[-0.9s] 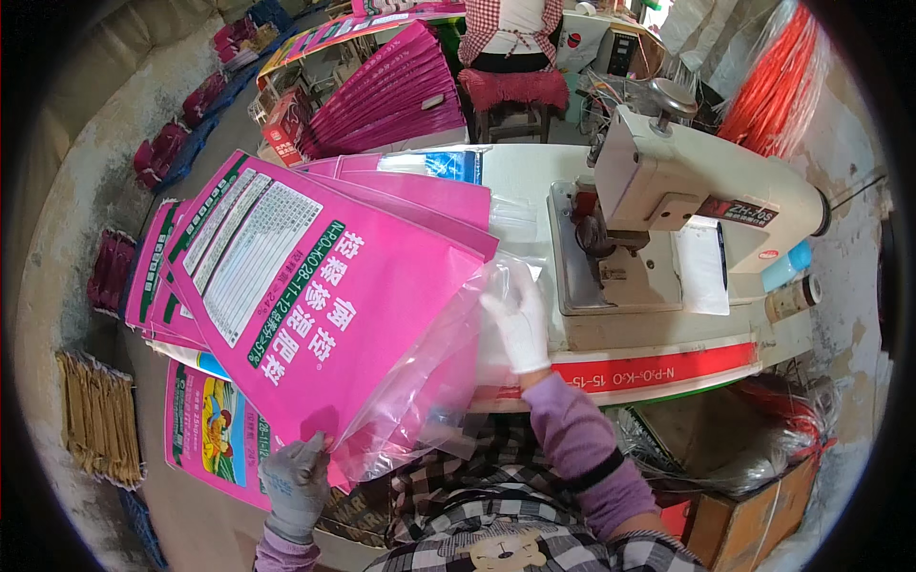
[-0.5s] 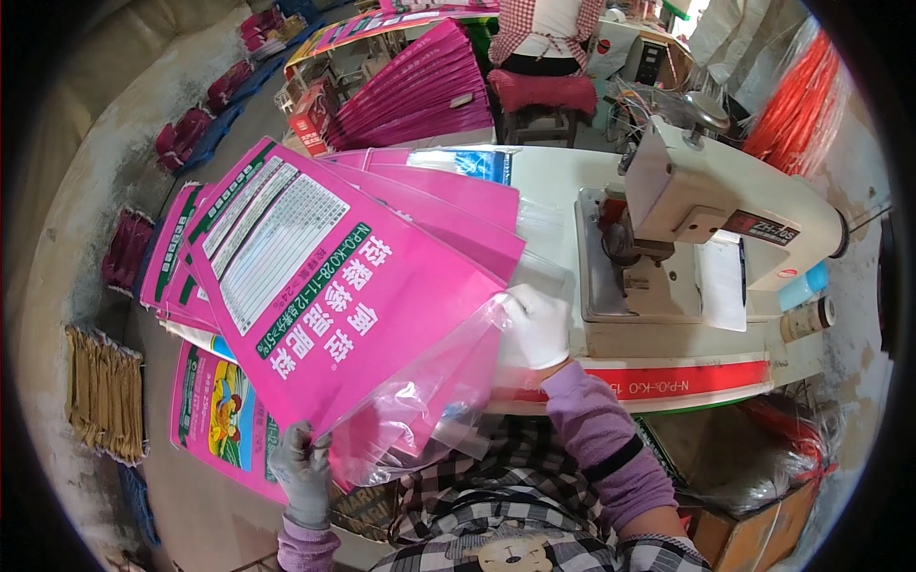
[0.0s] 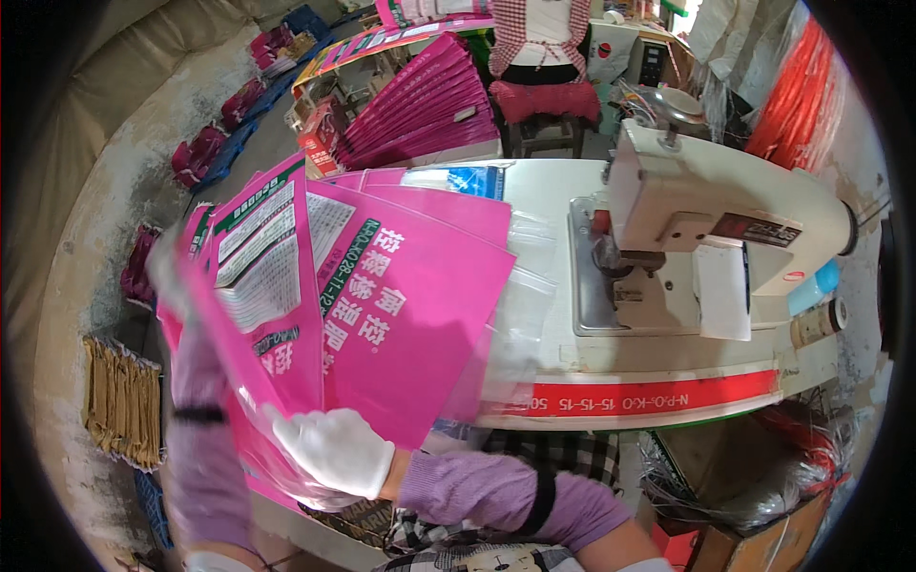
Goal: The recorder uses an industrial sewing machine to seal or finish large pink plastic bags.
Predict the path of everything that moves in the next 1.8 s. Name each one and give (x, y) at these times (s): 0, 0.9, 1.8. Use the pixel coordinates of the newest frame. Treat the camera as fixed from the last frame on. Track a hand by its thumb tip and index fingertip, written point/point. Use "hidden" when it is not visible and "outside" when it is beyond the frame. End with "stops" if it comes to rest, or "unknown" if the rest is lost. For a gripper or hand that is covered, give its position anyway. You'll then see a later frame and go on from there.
pink printed plastic bag: (258, 322) (489, 297) (494, 295)
left hand: (198, 265)/(196, 246) (573, 270)/(584, 269) (538, 448)/(543, 440)
right hand: (320, 432)/(306, 401) (599, 425)/(601, 407) (545, 430)/(557, 392)

